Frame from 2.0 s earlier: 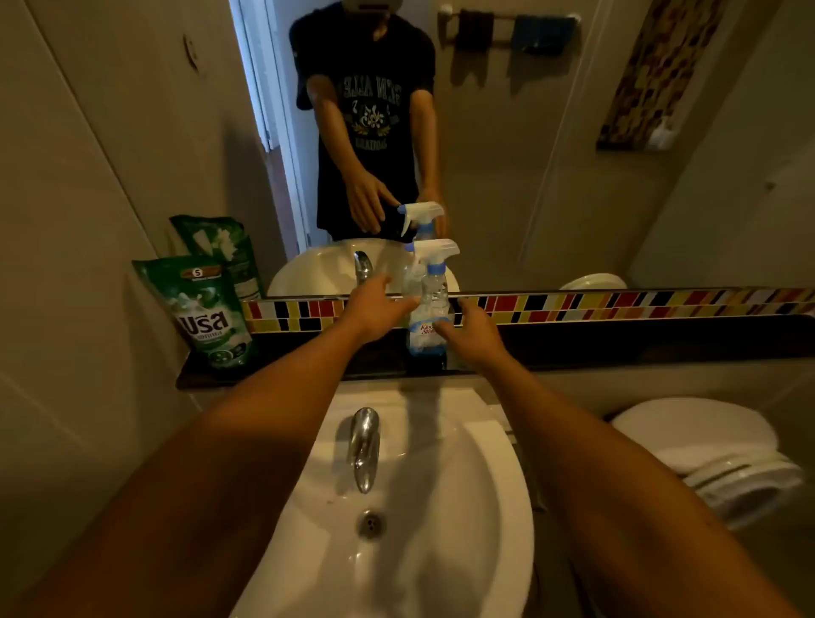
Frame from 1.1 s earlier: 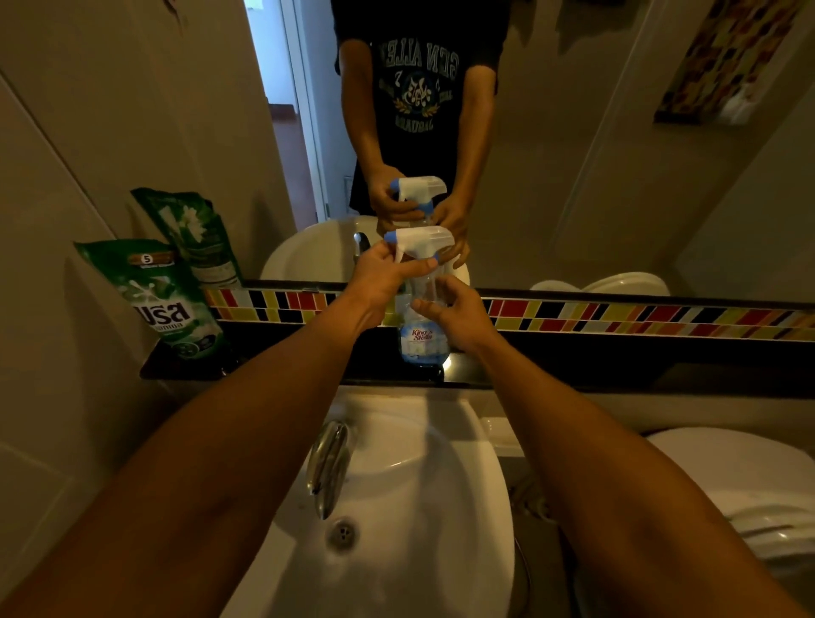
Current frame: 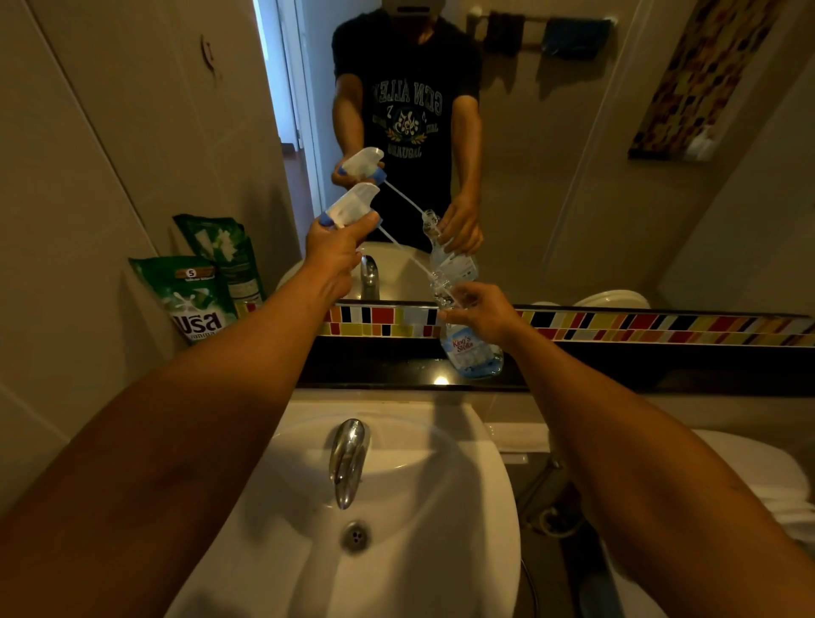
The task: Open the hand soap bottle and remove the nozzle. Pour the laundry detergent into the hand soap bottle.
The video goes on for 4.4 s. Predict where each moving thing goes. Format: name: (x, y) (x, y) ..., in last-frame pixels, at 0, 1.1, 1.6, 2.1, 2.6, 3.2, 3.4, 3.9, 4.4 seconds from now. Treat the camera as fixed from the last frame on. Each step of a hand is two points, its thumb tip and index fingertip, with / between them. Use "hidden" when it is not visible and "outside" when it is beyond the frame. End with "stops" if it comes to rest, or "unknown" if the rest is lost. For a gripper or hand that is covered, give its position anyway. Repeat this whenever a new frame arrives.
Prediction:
clear plastic soap bottle: (463, 330) (472, 329) (450, 325) (409, 322) (396, 330) (396, 327) (395, 318) stops
white and blue spray nozzle: (353, 206) (295, 202) (295, 275) (337, 327) (344, 348) stops
left hand: (378, 216)/(350, 209) (315, 201)/(296, 207) (296, 278)/(296, 282) (334, 336)/(332, 336) (336, 358)/(330, 359) (334, 359)/(329, 354) (327, 345)/(323, 349) (267, 353)/(255, 338) (185, 344)/(174, 326)
right hand: (443, 314)/(447, 297) (457, 313)/(461, 296) (440, 306)/(448, 290) (406, 306)/(415, 293) (391, 311)/(397, 298) (393, 315)/(403, 287) (415, 306)/(427, 287) (358, 334)/(361, 322) (245, 337)/(264, 296)

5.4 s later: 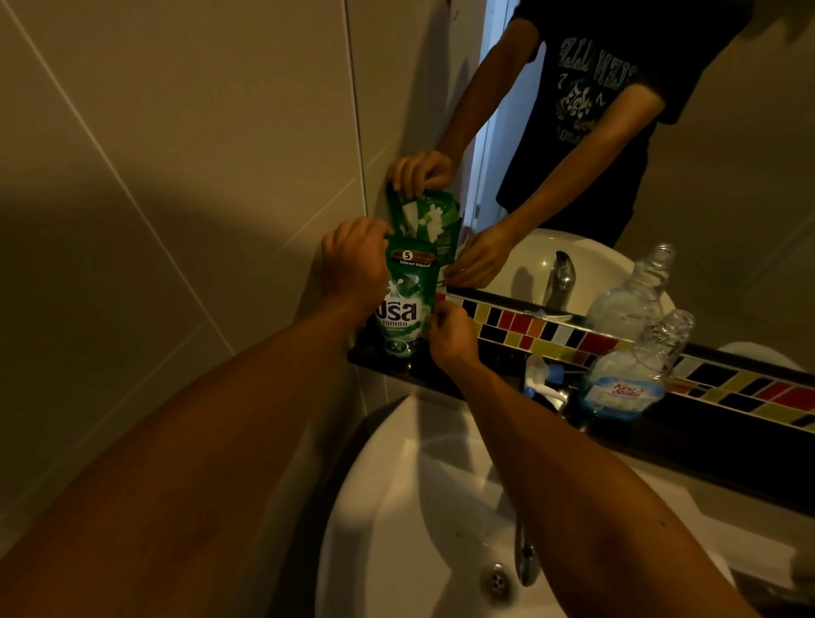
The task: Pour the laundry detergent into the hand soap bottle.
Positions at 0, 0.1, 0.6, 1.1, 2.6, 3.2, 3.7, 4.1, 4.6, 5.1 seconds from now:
green laundry detergent pouch: (402, 298) (403, 298) (473, 293) (618, 301) (618, 332) (636, 343) (627, 358) (620, 356) stops
left hand: (380, 239)/(383, 238) (381, 239)/(383, 241) (445, 203)/(452, 207) (610, 151)/(613, 138) (596, 297)/(578, 284) (639, 338)/(598, 294) (643, 349)/(596, 298) (644, 349)/(597, 297) (644, 345)/(594, 292) (645, 338)/(596, 290)
right hand: (431, 317)/(424, 316) (433, 315)/(425, 319) (507, 313)/(502, 320) (640, 319)/(638, 328) (638, 361)/(634, 365) (648, 371)/(648, 375) (625, 382)/(631, 386) (615, 377)/(619, 379) stops

